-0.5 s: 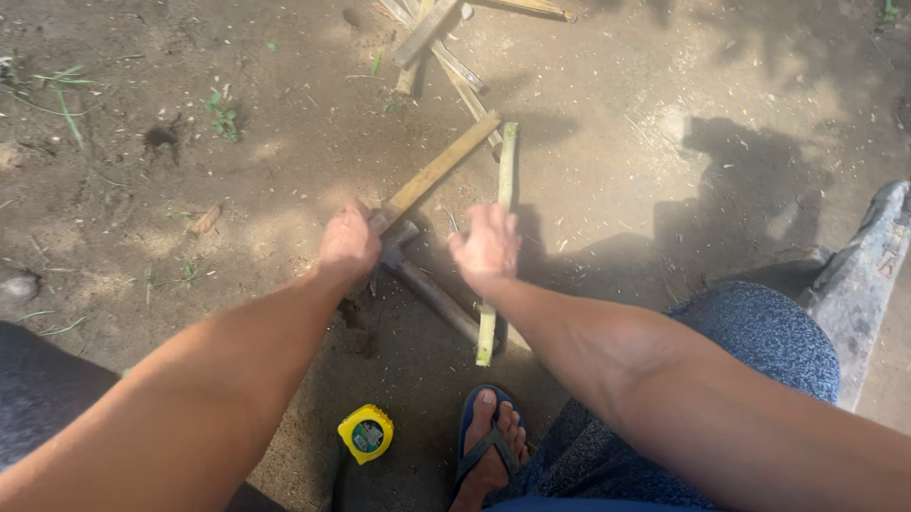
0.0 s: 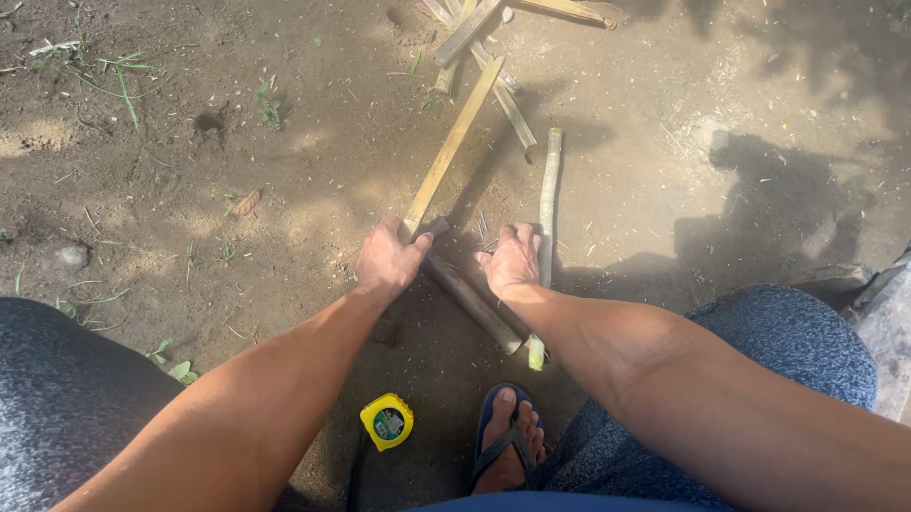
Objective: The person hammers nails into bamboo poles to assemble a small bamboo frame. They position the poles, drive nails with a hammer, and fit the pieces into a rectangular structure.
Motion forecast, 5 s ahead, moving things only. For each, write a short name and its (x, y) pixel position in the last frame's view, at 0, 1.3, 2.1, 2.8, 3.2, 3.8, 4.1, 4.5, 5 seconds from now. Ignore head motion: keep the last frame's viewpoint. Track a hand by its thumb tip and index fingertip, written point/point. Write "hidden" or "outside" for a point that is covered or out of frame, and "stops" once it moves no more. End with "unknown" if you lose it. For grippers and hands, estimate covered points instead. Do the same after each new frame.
bundle of split bamboo slats: (477, 40) (477, 40) (477, 40) (419, 62) (405, 70) (410, 106) (407, 109) (387, 125) (375, 141)
single flat bamboo slat: (446, 156) (393, 170) (349, 56) (346, 47) (345, 52) (336, 67) (344, 72) hidden hidden
short green bamboo pole: (545, 249) (526, 250) stops
left hand: (428, 240)/(402, 233) (423, 192)/(442, 196) (377, 106)/(383, 115) (375, 83)/(369, 104) (369, 87)/(371, 103) (372, 100)/(371, 112) (383, 100)/(377, 119) (389, 99)/(386, 117) (398, 103)/(351, 109)
right hand: (485, 256)/(502, 230) (442, 172)/(439, 174) (436, 89)/(451, 110) (412, 100)/(433, 89) (433, 8)/outside (413, 77)/(435, 65) (383, 90)/(420, 91) (377, 69)/(377, 106) (413, 75)/(375, 111)

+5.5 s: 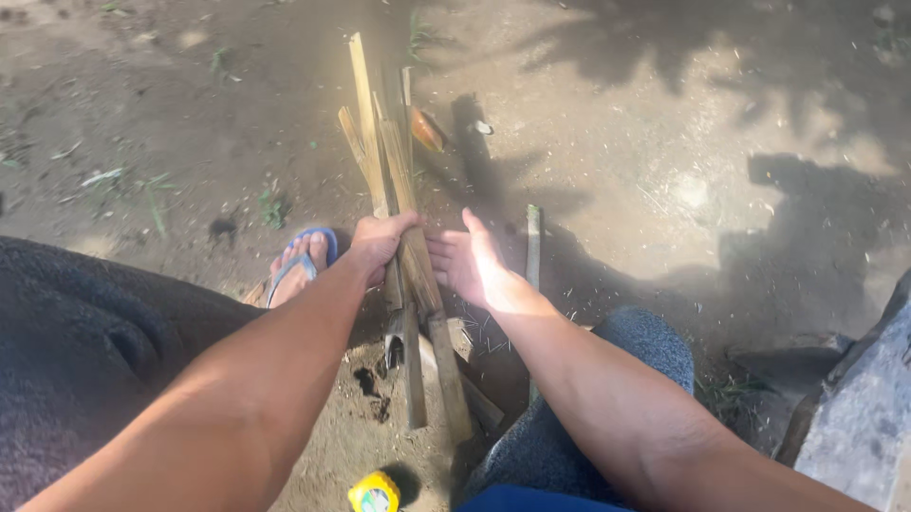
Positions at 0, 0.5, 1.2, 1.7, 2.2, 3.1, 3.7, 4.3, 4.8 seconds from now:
bundle of split bamboo slats: (399, 242) (358, 318) (270, 449) hidden hidden hidden hidden hidden outside
claw hammer: (463, 384) (463, 390) (453, 459) outside hidden hidden hidden hidden outside
left hand: (421, 221)/(420, 235) (379, 293)/(378, 300) (312, 419)/(308, 406) unknown
right hand: (465, 214)/(423, 240) (431, 404)/(453, 361) (412, 394)/(423, 427) outside unknown

